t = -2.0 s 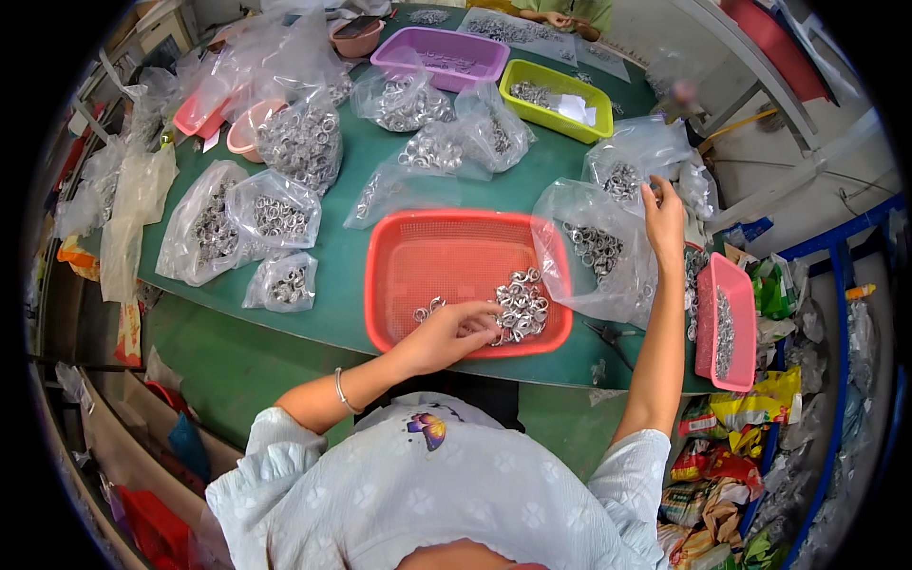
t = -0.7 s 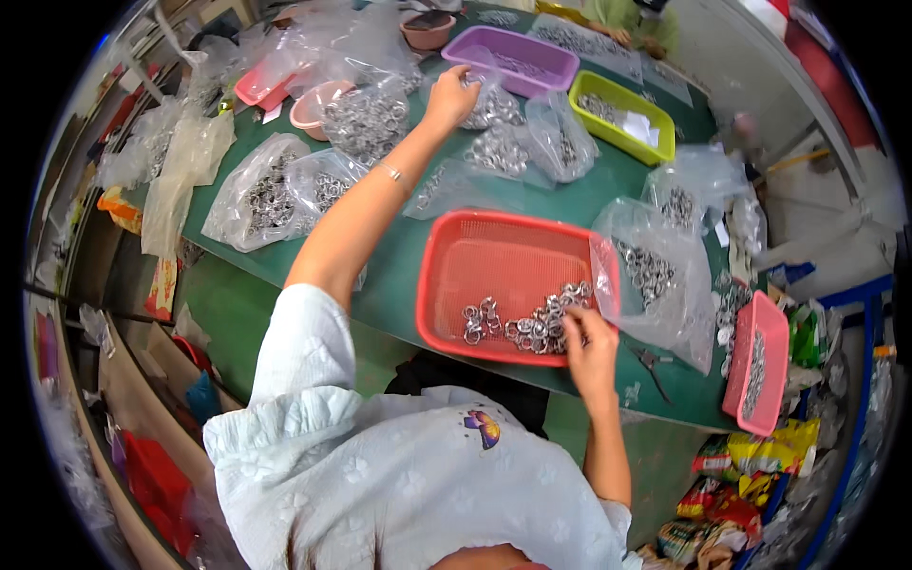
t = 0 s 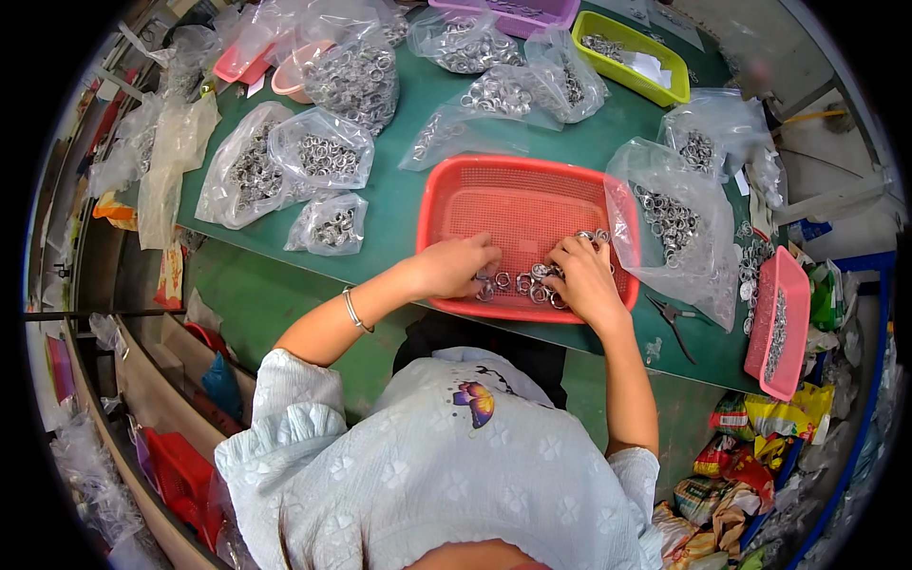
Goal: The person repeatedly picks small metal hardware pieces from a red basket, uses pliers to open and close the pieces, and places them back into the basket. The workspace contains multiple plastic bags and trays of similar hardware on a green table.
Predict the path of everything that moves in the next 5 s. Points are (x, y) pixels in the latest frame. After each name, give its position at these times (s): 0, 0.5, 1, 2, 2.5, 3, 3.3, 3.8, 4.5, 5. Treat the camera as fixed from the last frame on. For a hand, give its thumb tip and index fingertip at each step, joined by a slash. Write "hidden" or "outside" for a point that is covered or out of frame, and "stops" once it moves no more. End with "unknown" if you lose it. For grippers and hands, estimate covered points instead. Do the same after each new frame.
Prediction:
black-handled pliers: (670, 318) (670, 318) (670, 318) (670, 318) (670, 318) (674, 318) (658, 354) (602, 349) (603, 343) (595, 345)
silver metal ring clasp: hidden (493, 229) (536, 258) (551, 267) (535, 258) (550, 261) (556, 271) (571, 296) (576, 303) (580, 315)
left hand: (476, 282)/(487, 268) (490, 224)/(491, 219) (522, 259)/(536, 239) (544, 273)/(550, 256) (526, 267)/(525, 265) (540, 270)/(548, 264) (553, 284)/(554, 276) (564, 308)/(567, 275) (564, 321)/(573, 292) (568, 335)/(580, 302)
right hand: (550, 283)/(550, 259) (518, 280)/(513, 269) (544, 266)/(537, 260) (561, 275)/(559, 264) (673, 334)/(683, 321) (674, 332)/(686, 318) (646, 362)/(659, 335) (593, 364)/(603, 325) (601, 362)/(616, 327) (588, 366)/(607, 327)

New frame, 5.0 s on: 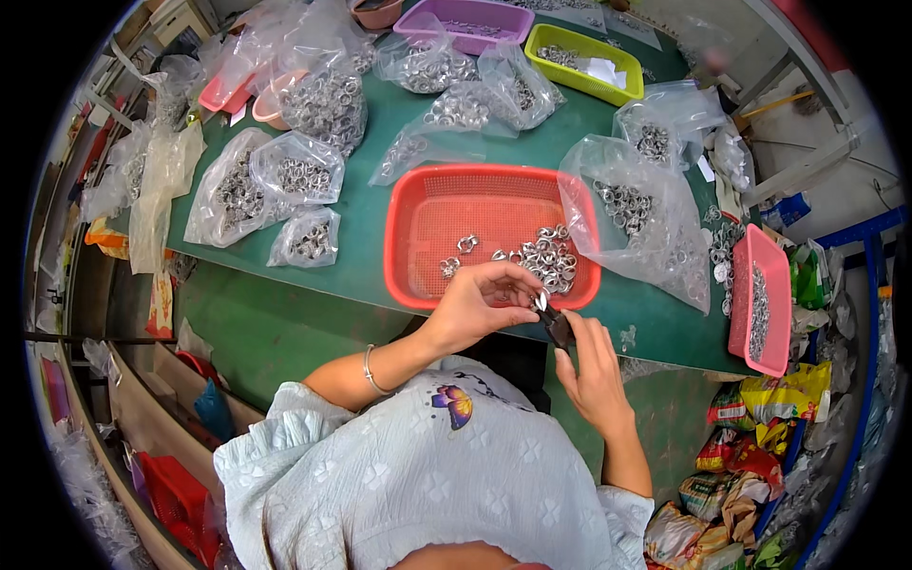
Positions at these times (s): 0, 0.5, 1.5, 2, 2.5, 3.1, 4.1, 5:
black-handled pliers: (554, 325) (558, 335) (558, 327) (558, 325) (558, 321) (571, 311) (630, 294) (630, 294)
silver metal ring clasp: (540, 301) (550, 326) (550, 321) (548, 318) (550, 313) (520, 264) (528, 260) (532, 300)
left hand: (531, 321)/(539, 288) (541, 345)/(553, 317) (537, 340)/(555, 310) (537, 333)/(554, 307) (538, 332)/(554, 301) (518, 280)/(527, 255) (523, 281)/(534, 249) (527, 307)/(546, 288)
right hand: (557, 353)/(570, 311) (561, 347)/(565, 313) (568, 330)/(571, 322) (566, 330)/(568, 309) (570, 323)/(570, 306) (567, 319)/(585, 310) (583, 286)/(587, 272) (548, 303)/(548, 287)

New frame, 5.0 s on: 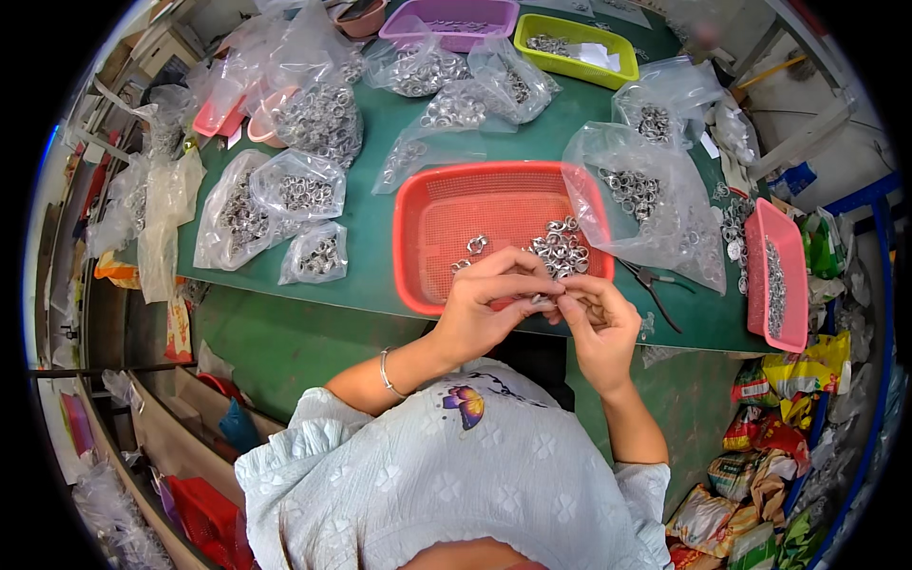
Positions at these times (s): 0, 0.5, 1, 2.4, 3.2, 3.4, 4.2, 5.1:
silver metal ring clasp: (546, 298) (552, 295) (550, 306) (542, 302) (545, 298) (549, 301) (550, 309) (522, 274)
left hand: (541, 306)/(559, 285) (528, 304)/(542, 283) (524, 312)/(553, 289) (530, 321)/(542, 295) (535, 308)/(544, 295) (535, 310)/(544, 296) (540, 316)/(530, 312) (518, 259)/(539, 268)
right hand: (562, 300)/(561, 284) (559, 297)/(560, 288) (562, 301)/(564, 295) (557, 296)/(554, 291) (558, 299)/(557, 291) (552, 302)/(554, 296) (552, 309)/(555, 323) (556, 282)/(544, 293)

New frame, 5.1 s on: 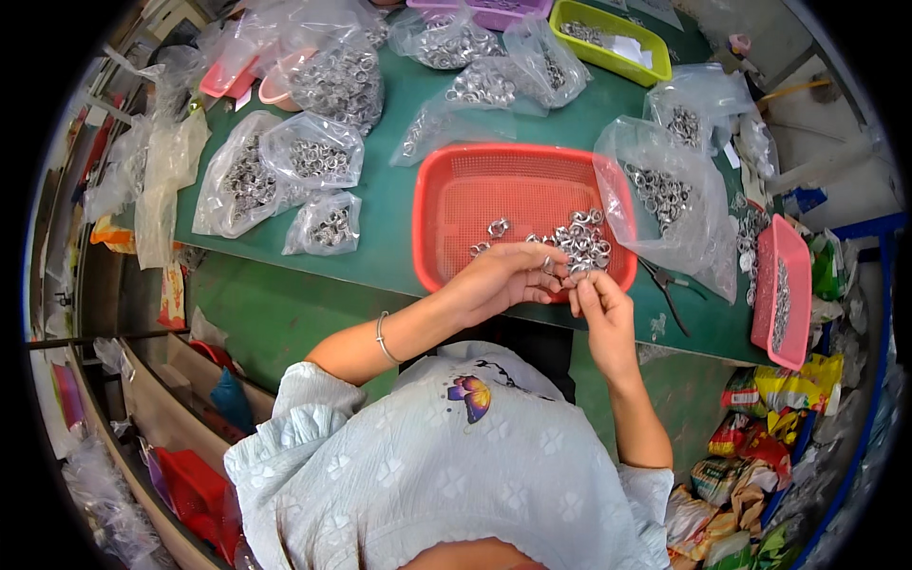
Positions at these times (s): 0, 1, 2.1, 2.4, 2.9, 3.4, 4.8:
silver metal ring clasp: (550, 266) (397, 172) hidden hidden hidden hidden hidden
silver metal ring clasp: hidden hidden hidden hidden hidden (537, 237) (563, 265)
left hand: (548, 251)/(567, 262) (381, 172)/(413, 144) (493, 216)/(508, 200) (495, 229)/(499, 219) (509, 268)/(522, 247) (524, 234)/(531, 224) (557, 272)/(569, 255)
right hand: (584, 279)/(570, 288) (561, 282)/(560, 283) (555, 265)/(558, 259) (539, 243)/(542, 237) (537, 264)/(538, 243) (537, 253)/(536, 229) (665, 305)/(681, 285)

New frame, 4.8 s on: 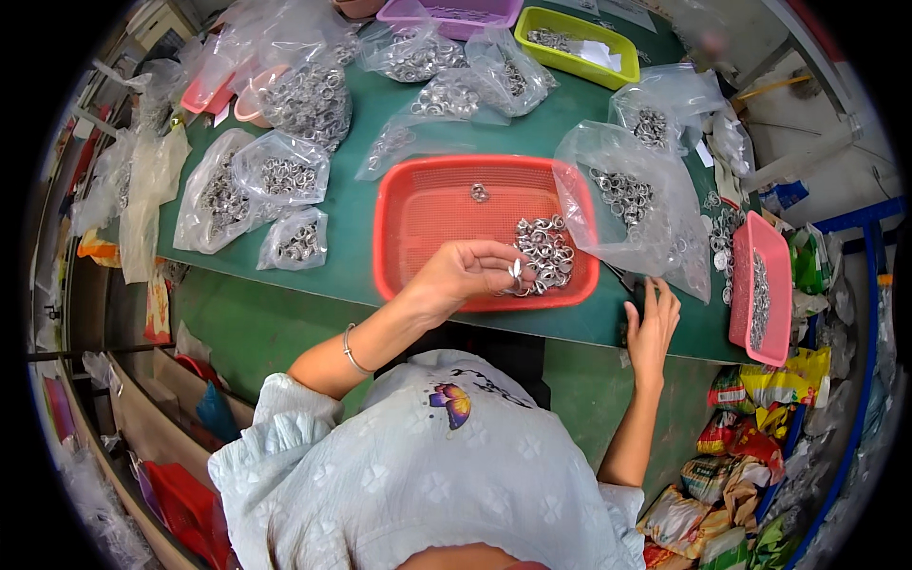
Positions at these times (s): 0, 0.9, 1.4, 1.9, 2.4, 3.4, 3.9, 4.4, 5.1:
black-handled pliers: (636, 295) (609, 323) (556, 312) (554, 313) (550, 310) (559, 297) (617, 289) (629, 291) (629, 291)
silver metal ring clasp: (516, 269) (519, 258) (530, 278) (548, 305) (543, 301) (518, 267) (509, 262) (528, 274) (542, 291)
left hand: (510, 277)/(523, 259) (514, 272)/(519, 247) (524, 293)/(531, 264) (536, 319)/(546, 292) (532, 316)/(541, 286) (515, 288)/(527, 252) (507, 284)/(518, 250) (526, 295)/(534, 262) (535, 305)/(551, 273)
right hand: (633, 304)/(648, 283) (600, 334)/(611, 298) (557, 324)/(566, 289) (558, 316)/(562, 289) (557, 311)/(561, 300) (563, 302)/(575, 298) (611, 298)/(627, 279) (586, 293)/(587, 279) (546, 294)/(543, 272)

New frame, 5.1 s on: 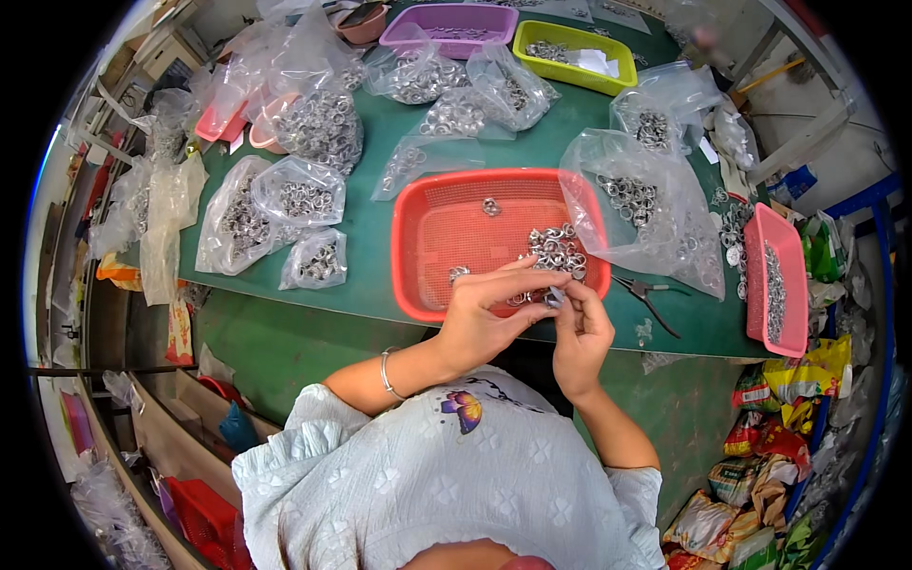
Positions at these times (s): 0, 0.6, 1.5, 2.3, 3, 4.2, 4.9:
silver metal ring clasp: (457, 274) (457, 274) (457, 274) (457, 274) hidden hidden (457, 233)
left hand: (549, 310)/(561, 278) (536, 320)/(560, 283) (511, 308)/(545, 283) (461, 163)/(464, 159) (532, 293)/(547, 266) (460, 306)/(478, 283) (458, 239)/(475, 213)
right hand: (559, 300)/(555, 279) (554, 313)/(555, 294) (553, 311)/(556, 304) (566, 289)/(555, 283) (564, 277)/(550, 277) (540, 278)/(544, 261) (483, 293)/(478, 277)

